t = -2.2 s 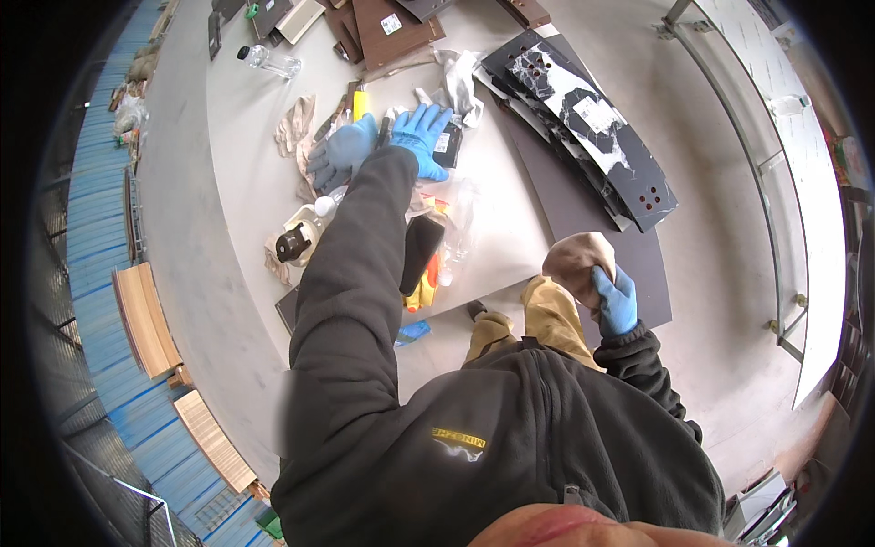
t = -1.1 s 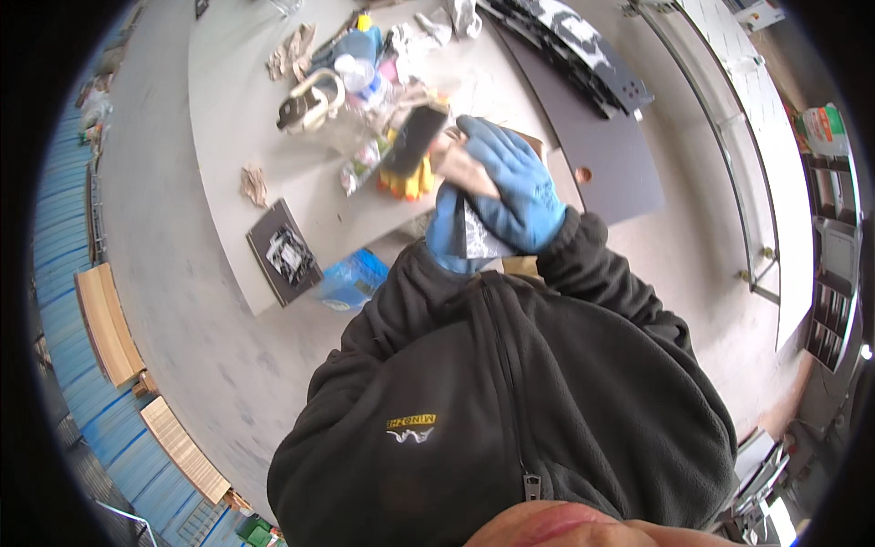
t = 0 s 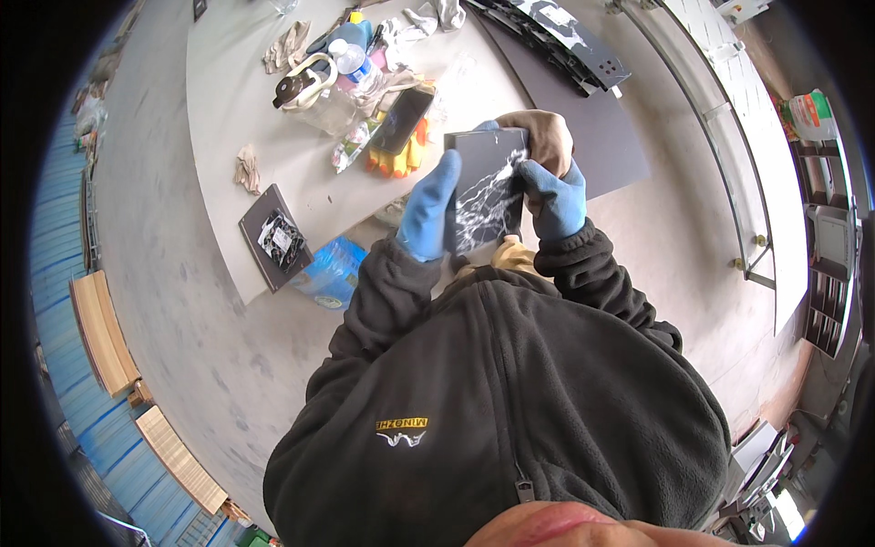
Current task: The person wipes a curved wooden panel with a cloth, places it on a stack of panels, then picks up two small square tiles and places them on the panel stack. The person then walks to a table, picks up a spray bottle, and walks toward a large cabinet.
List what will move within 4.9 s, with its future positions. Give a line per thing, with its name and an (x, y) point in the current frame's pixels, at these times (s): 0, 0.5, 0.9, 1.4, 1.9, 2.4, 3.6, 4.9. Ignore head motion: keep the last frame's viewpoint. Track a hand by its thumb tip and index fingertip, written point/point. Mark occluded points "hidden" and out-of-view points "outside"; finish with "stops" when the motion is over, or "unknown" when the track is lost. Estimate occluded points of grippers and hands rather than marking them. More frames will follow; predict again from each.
black marble-patterned square tile with drilled holes: (485, 189) (502, 138) (490, 150) (460, 134) (406, 157) (409, 197) (381, 235) (270, 477)
black marble-patterned square tile with dense white veins: (279, 238) (279, 238) (279, 238) (279, 238) (279, 238) (279, 238) (328, 324) (344, 483)
beige wiping cloth: (544, 137) (542, 122) (495, 113) (494, 147) (511, 51) (503, 67) (503, 67) hidden
left hand: (446, 152)/(487, 140) (469, 133)/(463, 106) (454, 133)/(481, 111) (412, 122)/(466, 97) (338, 155)/(397, 102) (314, 217)/(295, 228) (324, 362)/(318, 311) (335, 473)/(353, 483)
right hand: (525, 163)/(523, 162) (519, 144)/(518, 115) (502, 133)/(488, 93) (514, 174)/(498, 137) (503, 68)/(518, 41) (427, 197)/(425, 198) (397, 225)/(395, 229) (258, 468)/(262, 469)

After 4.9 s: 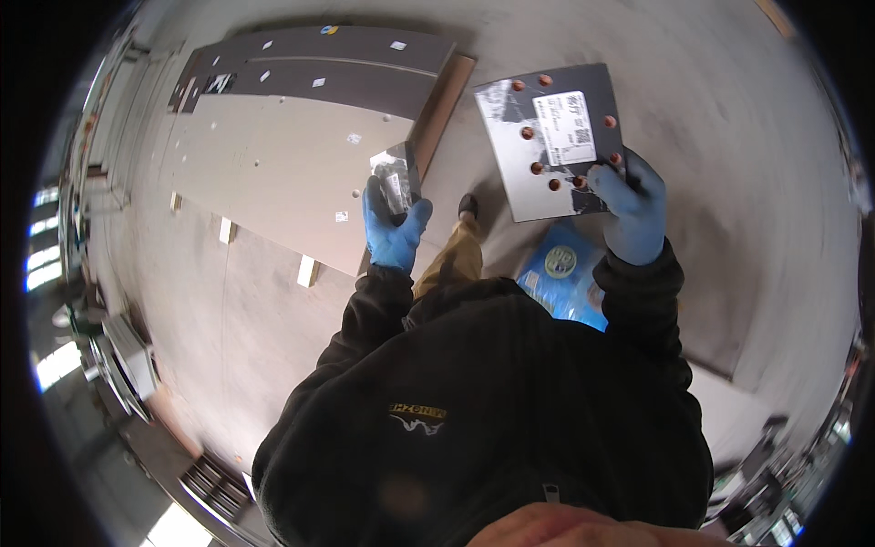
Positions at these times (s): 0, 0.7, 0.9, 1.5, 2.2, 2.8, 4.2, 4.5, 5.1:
black marble-patterned square tile with drilled holes: (552, 142) outside outside outside outside outside (196, 82) (193, 91) (194, 94)
black marble-patterned square tile with dense white veins: (394, 178) outside outside outside outside outside (216, 24) (217, 30) (212, 39)
left hand: (427, 204)/(384, 180) outside outside outside outside outside (213, 19)/(217, 25) (212, 26)/(217, 32) (209, 34)/(212, 42)
right hand: (598, 172)/(585, 163) outside outside outside outside outside (194, 80)/(194, 85) (195, 84)/(193, 88) (201, 87)/(195, 95)

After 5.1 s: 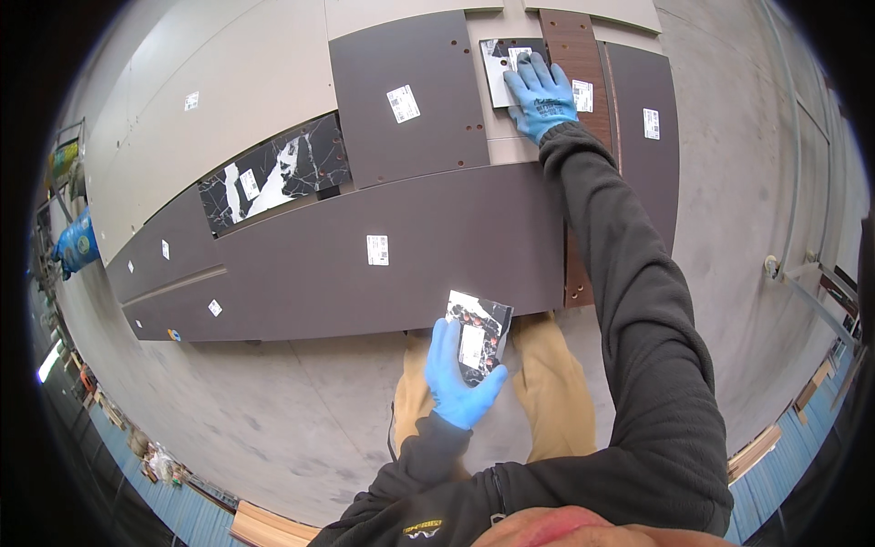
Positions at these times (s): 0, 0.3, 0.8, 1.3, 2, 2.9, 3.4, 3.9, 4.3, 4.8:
black marble-patterned square tile with drilled holes: (513, 71) (505, 52) (497, 39) (503, 40) (503, 40) (498, 43) (498, 32) (496, 35) (494, 39) (497, 42)
black marble-patterned square tile with dense white veins: (477, 336) (482, 316) (494, 283) (523, 133) (523, 126) (512, 126) stops
left hand: (502, 371)/(453, 324) (503, 354)/(457, 304) (509, 323)/(468, 267) (543, 171)/(495, 116) (504, 224)/(471, 191) (481, 261)/(452, 233) (487, 281)/(464, 253) (499, 297)/(480, 269) stops
right hand: (514, 106)/(508, 71) (508, 83)/(501, 50) (500, 66)/(500, 33) (542, 128)/(531, 115) (499, 103)/(484, 91) (503, 70)/(498, 34) (468, 44)/(507, 5) (474, 42)/(519, 3) (509, 71)/(495, 2) (513, 73)/(493, 11)

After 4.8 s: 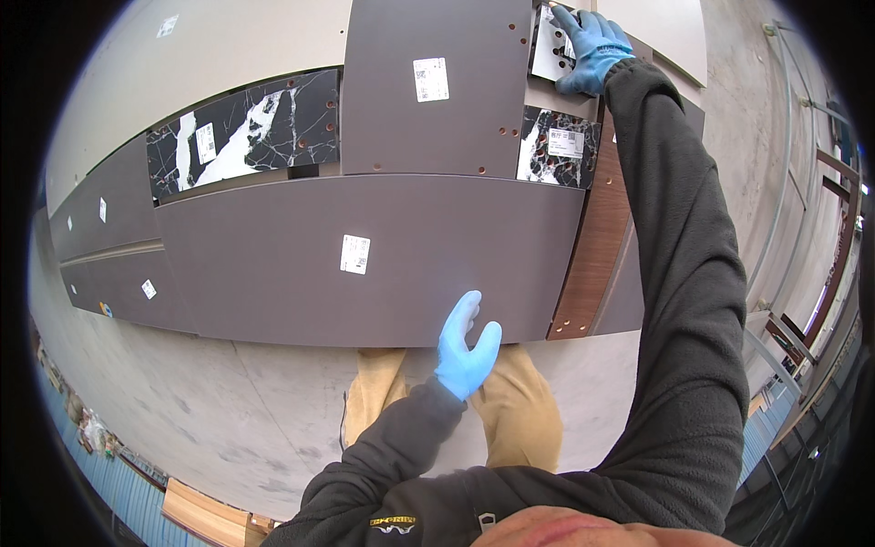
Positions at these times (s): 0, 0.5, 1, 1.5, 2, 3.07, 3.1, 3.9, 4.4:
black marble-patterned square tile with drilled holes: (562, 48) (576, 58) (555, 59) (554, 60) (554, 65) (568, 79) stops
right hand: (565, 87)/(563, 12) (543, 60)/(596, 35) (531, 74)/(568, 25) (561, 85)/(536, 16) (549, 86)/(538, 21) (607, 103)/(628, 77) (612, 111)/(634, 86) (622, 294)/(645, 276) (555, 425)/(560, 405)

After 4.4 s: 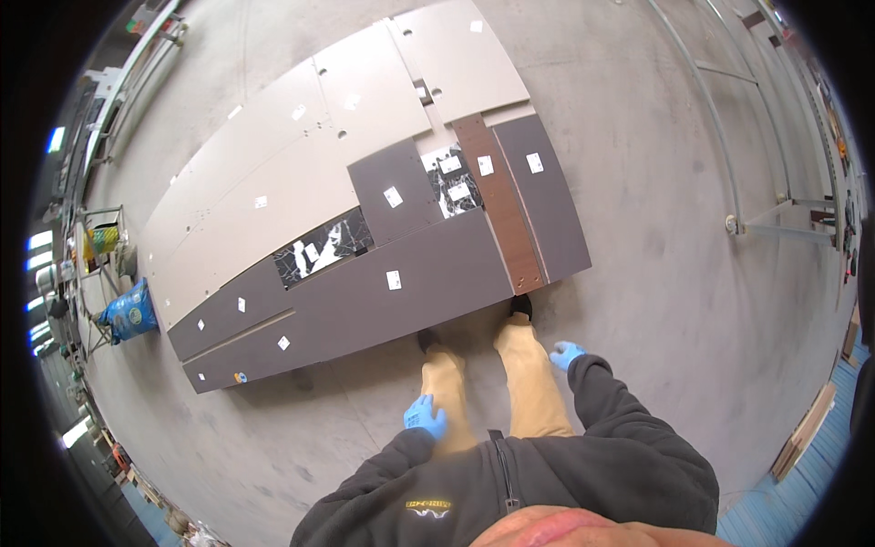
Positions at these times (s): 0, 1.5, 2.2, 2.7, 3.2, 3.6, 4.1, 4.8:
left hand: (442, 411)/(430, 396) (373, 503)/(390, 496) (280, 516)/(282, 509) (303, 525)/(310, 523) (242, 507)/(246, 507) (205, 487)/(209, 485) (180, 463)/(184, 464) (132, 414)/(134, 416)
right hand: (550, 353)/(556, 342) (315, 503)/(319, 492) (321, 436)/(328, 423) (218, 452)/(220, 439) (207, 448)/(209, 439) (177, 434)/(180, 425) (144, 416)/(146, 410) (98, 315)/(102, 316)

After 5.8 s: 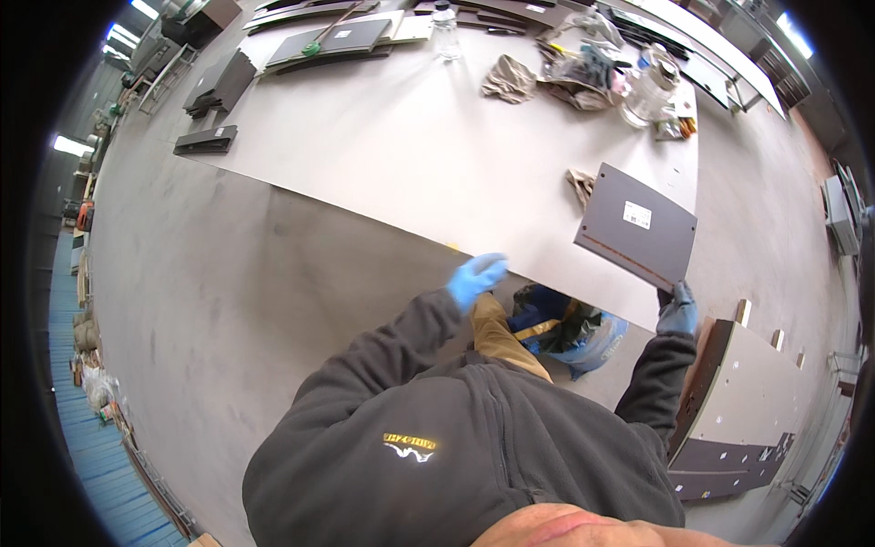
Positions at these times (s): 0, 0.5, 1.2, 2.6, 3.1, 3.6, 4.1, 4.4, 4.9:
grey rectangular panel with white label: (637, 226) (400, 84) (363, 42) (395, 20) stops
left hand: (497, 267)/(498, 260) (375, 109)/(381, 106) (340, 52)/(346, 55) (518, 135)/(501, 111) stops
right hand: (678, 281)/(675, 270) (481, 135)/(473, 134) (490, 180)/(491, 177) (660, 102)/(679, 107) (660, 105)/(678, 106) (686, 113)/(693, 114) (675, 111)/(678, 114) (669, 107)/(674, 107) (670, 107)/(675, 106)

